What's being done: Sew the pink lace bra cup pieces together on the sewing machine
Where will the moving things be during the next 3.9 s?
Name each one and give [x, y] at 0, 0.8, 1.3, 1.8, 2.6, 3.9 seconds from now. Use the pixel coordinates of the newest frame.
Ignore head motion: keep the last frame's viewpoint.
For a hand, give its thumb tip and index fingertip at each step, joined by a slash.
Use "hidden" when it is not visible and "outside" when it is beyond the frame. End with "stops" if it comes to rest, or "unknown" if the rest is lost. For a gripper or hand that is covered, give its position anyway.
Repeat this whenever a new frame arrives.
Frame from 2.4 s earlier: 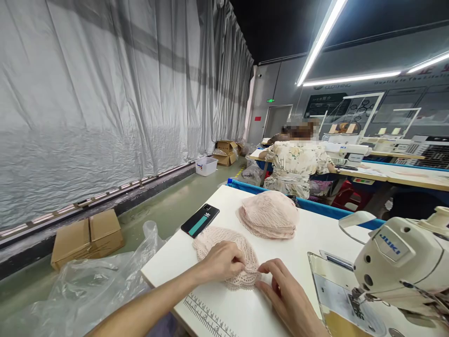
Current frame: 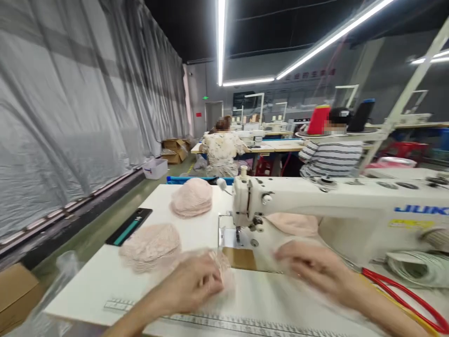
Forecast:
pink lace cup piece: [196, 271] [211, 277] [211, 268] [210, 260] stops
pink lace cup piece: [309, 271] [301, 297] [304, 291] stops
sheer pink mesh lining piece: hidden hidden hidden hidden [352, 263] outside
left hand: [217, 284]/[217, 295] [236, 297]/[255, 278] unknown
right hand: [289, 254]/[284, 248] [274, 316]/[253, 283] [285, 222]/[285, 220] [286, 229]/[287, 227] [376, 248]/[358, 250] outside/[237, 326]

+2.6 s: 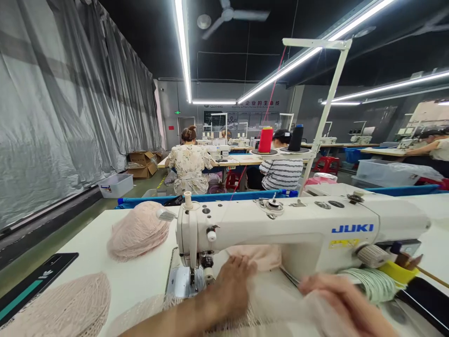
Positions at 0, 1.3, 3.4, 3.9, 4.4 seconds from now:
sheer pink mesh lining piece: [298, 309] hidden outside outside hidden

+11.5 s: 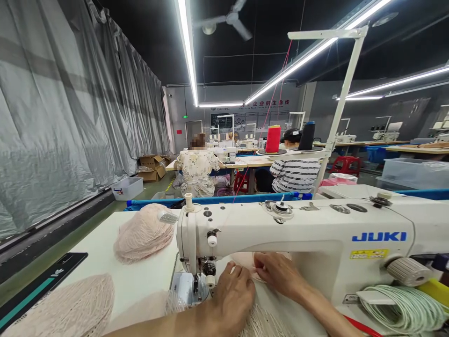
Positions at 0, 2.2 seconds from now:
left hand: [242, 303]/[249, 288] [319, 326]/[321, 297]

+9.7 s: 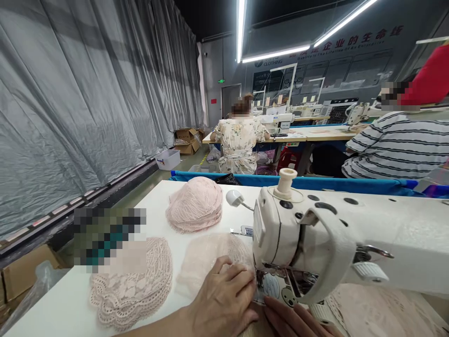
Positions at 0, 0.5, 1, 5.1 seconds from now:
pink lace cup piece: [217, 271] [222, 309] [228, 301] [225, 266]
sheer pink mesh lining piece: [209, 264] [212, 305] [219, 296] [216, 263]
left hand: [261, 310]/[262, 284] outside/[254, 336] outside/[262, 301] [258, 301]/[257, 282]

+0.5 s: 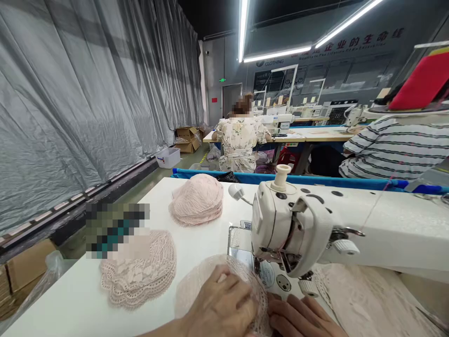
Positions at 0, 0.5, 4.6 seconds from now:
pink lace cup piece: [223, 292] [228, 284] [226, 255]
sheer pink mesh lining piece: [214, 288] [220, 280] [217, 252]
left hand: [263, 326]/[252, 314] [267, 313]/[259, 285] [255, 285]/[255, 268]

